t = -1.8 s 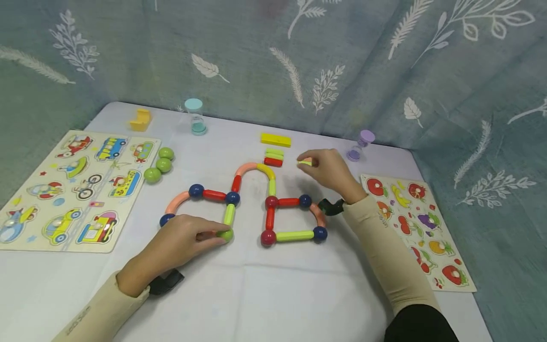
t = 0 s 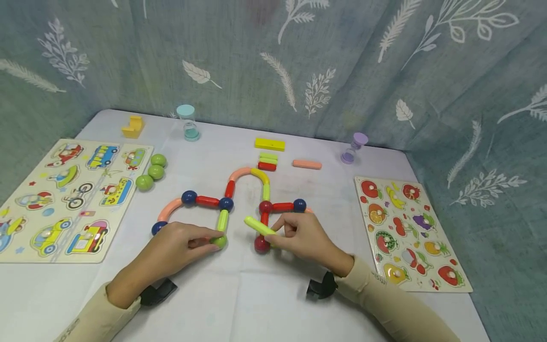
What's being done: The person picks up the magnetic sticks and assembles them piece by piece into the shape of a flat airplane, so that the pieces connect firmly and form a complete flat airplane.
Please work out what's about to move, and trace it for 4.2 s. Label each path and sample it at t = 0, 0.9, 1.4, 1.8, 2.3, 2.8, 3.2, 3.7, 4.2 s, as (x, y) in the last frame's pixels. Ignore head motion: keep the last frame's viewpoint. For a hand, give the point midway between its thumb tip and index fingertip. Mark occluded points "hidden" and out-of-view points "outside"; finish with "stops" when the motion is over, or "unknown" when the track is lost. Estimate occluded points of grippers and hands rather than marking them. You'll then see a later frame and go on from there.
long lime green magnetic stick: (262, 228) (241, 259) (232, 267) (222, 272) stops
long pink magnetic stick: (307, 164) (307, 164) (307, 164) (307, 164) (307, 164) (307, 164) (306, 164) (309, 165) (293, 176)
right hand: (259, 236) (238, 266) (229, 273) (221, 283) (247, 240) (294, 165) (296, 163) (300, 164) (284, 178)

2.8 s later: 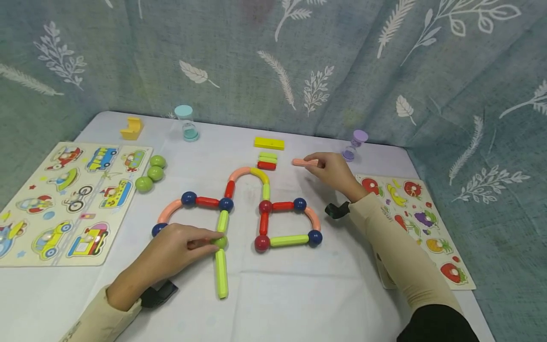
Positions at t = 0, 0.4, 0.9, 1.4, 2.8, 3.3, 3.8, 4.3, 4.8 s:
long pink magnetic stick: (306, 162) (306, 163) (309, 163) (292, 176) (242, 273) (244, 271) stops
left hand: (212, 244) (212, 244) (213, 243) (213, 243) (213, 244) (213, 243) (214, 242) (214, 240) (179, 211)
right hand: (293, 164) (295, 162) (300, 163) (283, 177) (236, 269) (237, 269) (240, 269) (238, 272) (238, 273)

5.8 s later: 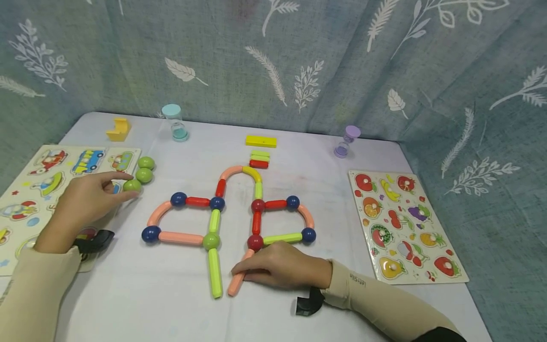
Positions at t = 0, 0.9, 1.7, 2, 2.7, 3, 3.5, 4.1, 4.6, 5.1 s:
long lime green magnetic stick: (215, 273) (215, 273) (215, 273) (215, 273) (216, 272) (217, 271) (218, 270) (218, 265) (219, 262) (219, 258)
long pink magnetic stick: (240, 273) (239, 272) (240, 271) (239, 272) (241, 271) (241, 272) (241, 271) (242, 268) (243, 263) (243, 259)
green magnetic ball: (132, 187) (201, 275) (224, 303) (224, 303) (226, 304) (226, 304) (226, 304) (226, 299) (226, 294) (226, 290)
left hand: (126, 187) (191, 274) (217, 304) (211, 294) (209, 281) (211, 280) (213, 287) (222, 307) (222, 299) (222, 294)
right hand: (231, 275) (229, 275) (229, 275) (230, 274) (229, 278) (230, 278) (229, 278) (230, 275) (242, 234) (258, 168)

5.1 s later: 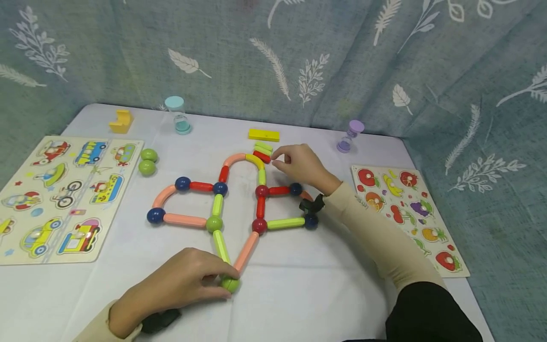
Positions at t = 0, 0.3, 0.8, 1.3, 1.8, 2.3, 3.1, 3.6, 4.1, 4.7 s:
long pink magnetic stick: (246, 253) (246, 252) (248, 248) (251, 243) stops
short red magnetic stick: (262, 157) (261, 156) (274, 157) (275, 202) (269, 248) (272, 254) (249, 295) (242, 300) stops
left hand: (226, 286) (225, 286) (228, 282) (231, 280) (227, 280) (227, 279) (227, 277) (226, 277) (212, 223) (254, 153)
right hand: (262, 163) (258, 162) (269, 165) (272, 208) (267, 254) (269, 260) (246, 305) (241, 303) (223, 274) (225, 275)

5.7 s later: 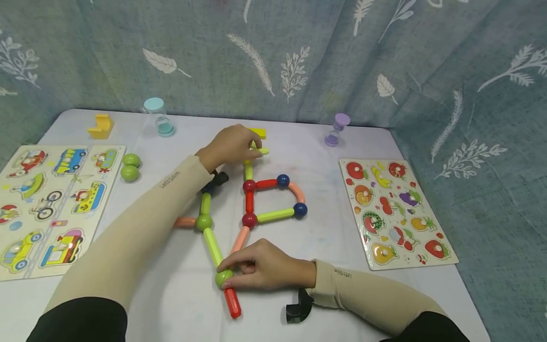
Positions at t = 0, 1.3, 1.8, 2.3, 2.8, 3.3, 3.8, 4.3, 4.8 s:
long lime green magnetic stick: (214, 249) (214, 249) (214, 249) (214, 249) (211, 239) (210, 233) (211, 228) stops
long pink magnetic stick: (239, 242) (239, 242) (239, 242) (239, 242) (237, 234) (236, 226) stops
green magnetic ball: (224, 278) (223, 275) (222, 275) (221, 273) (220, 267) (218, 259) (218, 254) stops
short red magnetic stick: (232, 303) (232, 303) (232, 303) (232, 303) (227, 290) (225, 283) (225, 278) stops
short lime green magnetic stick: (261, 151) (204, 286) (208, 296) (208, 293) (206, 288) (204, 281) (204, 275) stops
green magnetic ball: (129, 173) (129, 173) (129, 173) (129, 173) (129, 173) (129, 173) (130, 172) (129, 177) (167, 236)
multicolored magnetic stick-and-ball airplane frame: (228, 192) (228, 192) (228, 192) (228, 192) (227, 184) (228, 179) stops
left hand: (250, 156) (196, 287) (200, 294) (202, 292) (202, 283) (128, 208) (119, 178) (121, 178) (157, 235)
right hand: (214, 278) (212, 275) (210, 275) (210, 273) (209, 267) (206, 261) (207, 254) stops

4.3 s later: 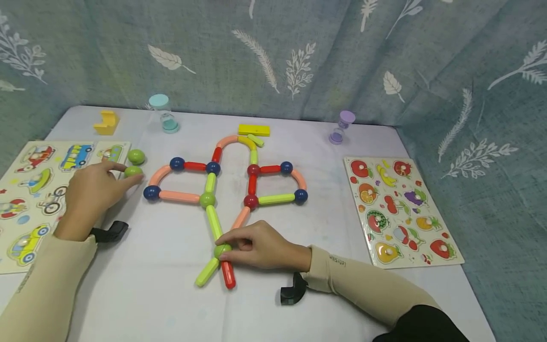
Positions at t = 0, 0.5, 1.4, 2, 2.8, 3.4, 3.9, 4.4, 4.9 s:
green magnetic ball: (133, 174) (171, 233) (184, 295) (191, 294) stops
green magnetic ball: (136, 157) (136, 157) (136, 157) (136, 157) (136, 157) (135, 156) (138, 160) (199, 242) (228, 301)
left hand: (125, 175) (161, 232) (175, 293) (179, 293) (146, 218) (128, 156) (130, 159) (185, 243) (217, 301)

